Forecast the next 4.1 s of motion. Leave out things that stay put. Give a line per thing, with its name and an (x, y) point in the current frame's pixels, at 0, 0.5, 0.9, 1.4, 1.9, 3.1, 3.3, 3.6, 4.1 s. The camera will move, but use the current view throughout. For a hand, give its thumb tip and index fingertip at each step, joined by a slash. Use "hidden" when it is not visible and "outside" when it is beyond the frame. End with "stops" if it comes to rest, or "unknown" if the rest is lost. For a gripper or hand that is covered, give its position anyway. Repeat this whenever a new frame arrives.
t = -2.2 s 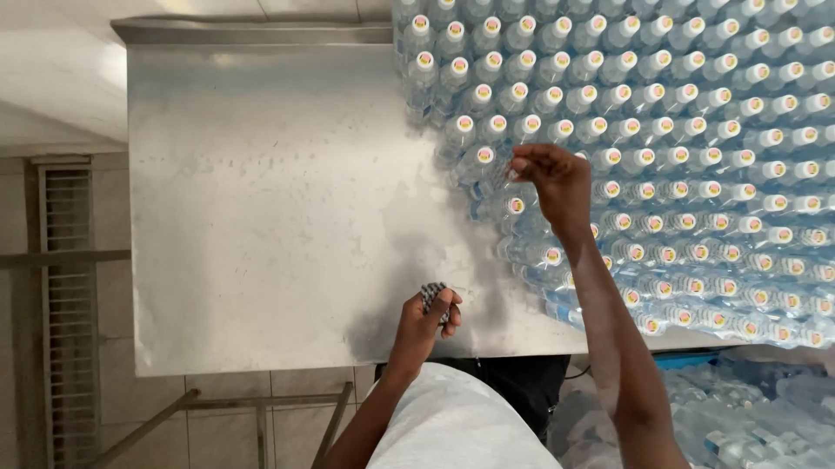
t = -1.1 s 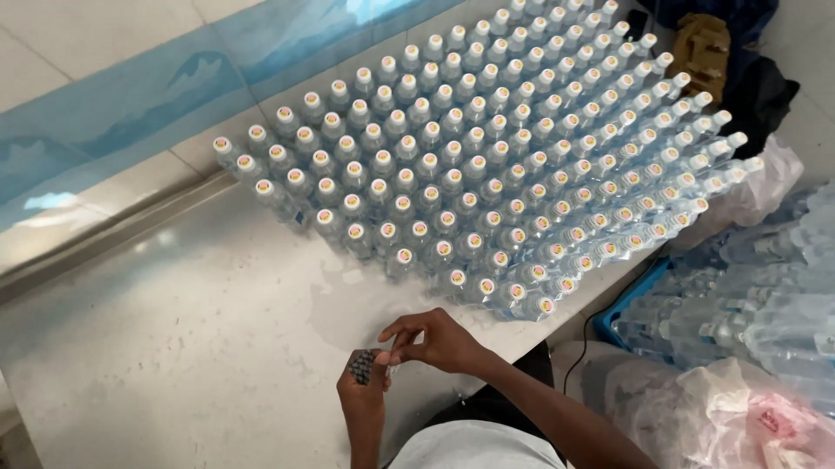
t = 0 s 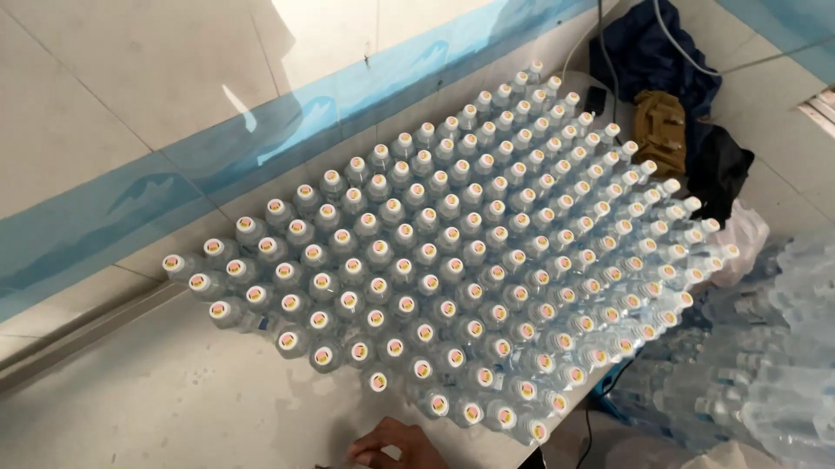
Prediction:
clear plastic cap seal: (345, 426) (361, 425) (333, 306) (342, 298) (344, 305) stops
clear plastic cap seal: hidden hidden hidden hidden hidden outside outside outside (299, 328)
right hand: (356, 453)/(348, 450) (359, 414)/(354, 404) (342, 297)/(336, 290) (348, 287)/(339, 288) (342, 309)/(340, 303) (326, 440)/(314, 413) outside/(336, 468) outside/(341, 466) (307, 329)/(293, 323)

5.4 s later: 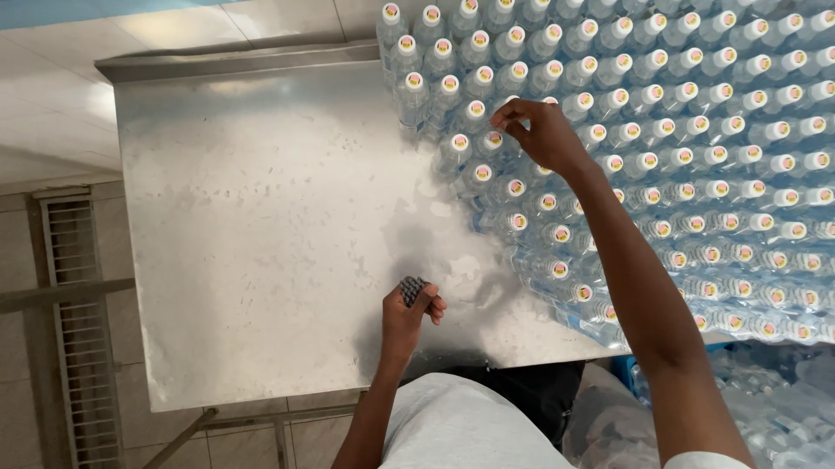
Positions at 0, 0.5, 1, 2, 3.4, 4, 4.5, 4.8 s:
bundle of printed plastic cap seals: (412, 289) (412, 290) (429, 284) (434, 289) (407, 286) (411, 284) (438, 295) (421, 297)
clear plastic cap seal: hidden hidden hidden (454, 282) (458, 143) stops
clear plastic cap seal: hidden hidden hidden hidden (427, 276) (428, 272) (456, 287) (495, 244)
left hand: (433, 284)/(438, 298) (432, 283)/(436, 298) (432, 284)/(449, 275) (452, 287)/(457, 292) (426, 281)/(427, 296) (431, 278)/(431, 292) (459, 297)/(455, 299) (447, 298)/(445, 304)
right hand: (503, 124)/(494, 123) (505, 143)/(500, 143) (501, 154)/(491, 129) (460, 278)/(450, 257) (462, 146)/(454, 131) (457, 163)/(441, 139) (456, 295)/(446, 273) (498, 242)/(495, 224)

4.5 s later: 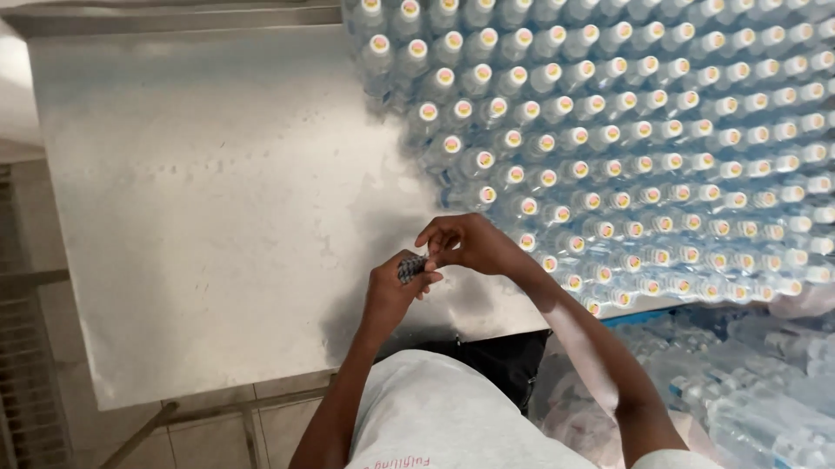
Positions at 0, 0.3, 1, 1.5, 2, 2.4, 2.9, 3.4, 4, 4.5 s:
bundle of printed plastic cap seals: (411, 268) (394, 270) (364, 280) (332, 290) (340, 274) (411, 247) (397, 260) (381, 261) (384, 260) (411, 256)
clear plastic cap seal: (429, 259) (469, 214) (532, 106) (529, 112) (525, 110) (447, 241) (477, 207) (537, 91) (532, 109) (530, 108)
left hand: (432, 270)/(428, 272) (421, 271)/(419, 277) (385, 277)/(389, 285) (350, 278)/(356, 288) (362, 268)/(368, 281) (439, 242)/(438, 242) (423, 257)/(425, 254) (405, 259)/(408, 256) (408, 261)/(410, 256) (419, 259)/(432, 245)
right hand: (430, 267)/(420, 245) (472, 213)/(468, 194) (536, 102)/(532, 92) (536, 83)/(550, 79) (521, 97)/(533, 88) (444, 229)/(448, 212) (481, 206)/(482, 190) (537, 89)/(530, 75) (529, 119)/(531, 114) (494, 180)/(494, 154)

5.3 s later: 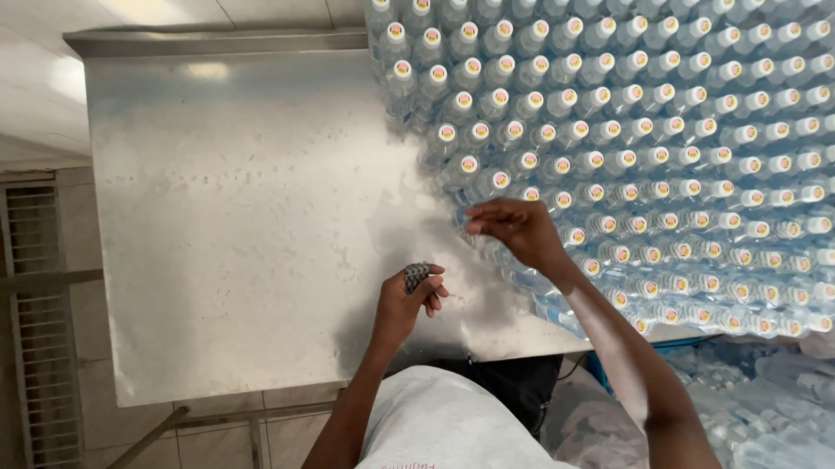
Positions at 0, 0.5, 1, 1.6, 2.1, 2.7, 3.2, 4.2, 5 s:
bundle of printed plastic cap seals: (415, 275) (395, 271) (398, 273) (407, 265) (423, 265) (403, 254) (389, 261) (404, 263) (428, 264)
clear plastic cap seal: (467, 227) (463, 78) (467, 100) stops
clear plastic cap seal: hidden hidden hidden hidden (443, 255) (431, 226) (497, 79) (498, 99) (500, 100)
clear plastic cap seal: hidden hidden hidden hidden hidden hidden (409, 252) (425, 255) (448, 256)
left hand: (437, 276)/(443, 273) (416, 270)/(422, 268) (418, 271)/(425, 268) (409, 269)/(422, 251) (443, 269)/(447, 261) (424, 255)/(425, 262) (412, 255)/(412, 270) (425, 260)/(423, 271) (453, 270)/(444, 268)
right hand: (471, 229)/(467, 211) (463, 75)/(459, 64) (465, 108)/(464, 103) (464, 115)/(452, 95) (445, 264)/(434, 242) (436, 223)/(425, 209) (499, 78)/(494, 62) (498, 114)/(492, 91) (449, 271)/(443, 246)

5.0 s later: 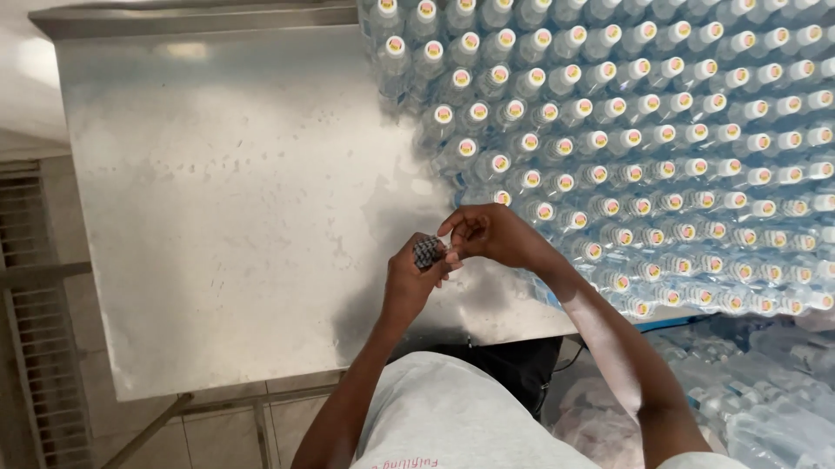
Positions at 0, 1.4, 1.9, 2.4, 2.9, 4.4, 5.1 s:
bundle of printed plastic cap seals: (427, 251) (395, 256) (411, 246) (441, 264) (428, 264) (412, 261) (433, 253)
clear plastic cap seal: (447, 244) (535, 78) stops
clear plastic cap seal: hidden hidden hidden (460, 259) (522, 228) (568, 75) (572, 75)
left hand: (452, 258)/(443, 256) (425, 258)/(415, 261) (417, 253)/(429, 240) (460, 268)/(461, 272) (451, 265)/(452, 272) (437, 261)/(436, 268) (449, 259)/(455, 251)
right hand: (448, 260)/(442, 233) (530, 86)/(536, 85) (506, 139)/(510, 114) (463, 271)/(458, 247) (524, 219)/(525, 194) (566, 91)/(562, 67) (478, 226)/(471, 198)

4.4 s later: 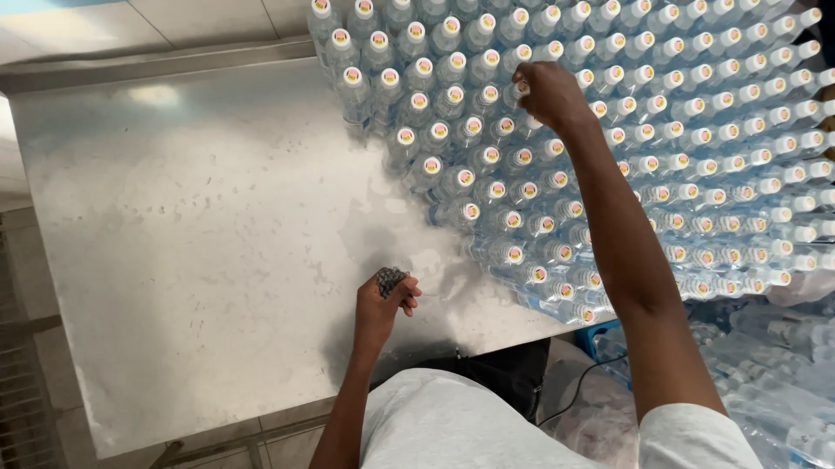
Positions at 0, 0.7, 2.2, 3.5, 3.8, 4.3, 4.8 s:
bundle of printed plastic cap seals: (389, 280) (409, 270) (393, 275) stops
clear plastic cap seal: hidden hidden (552, 109) (551, 99) (546, 102) (540, 118) (539, 120)
left hand: (413, 278)/(413, 284) (425, 274)/(430, 266) (416, 276)/(419, 278) stops
right hand: (520, 104)/(514, 82) (447, 239)/(438, 214) (559, 101)/(555, 93) (555, 95)/(552, 88) (556, 102)/(551, 99) (545, 125)/(544, 116) (540, 125)/(544, 121)

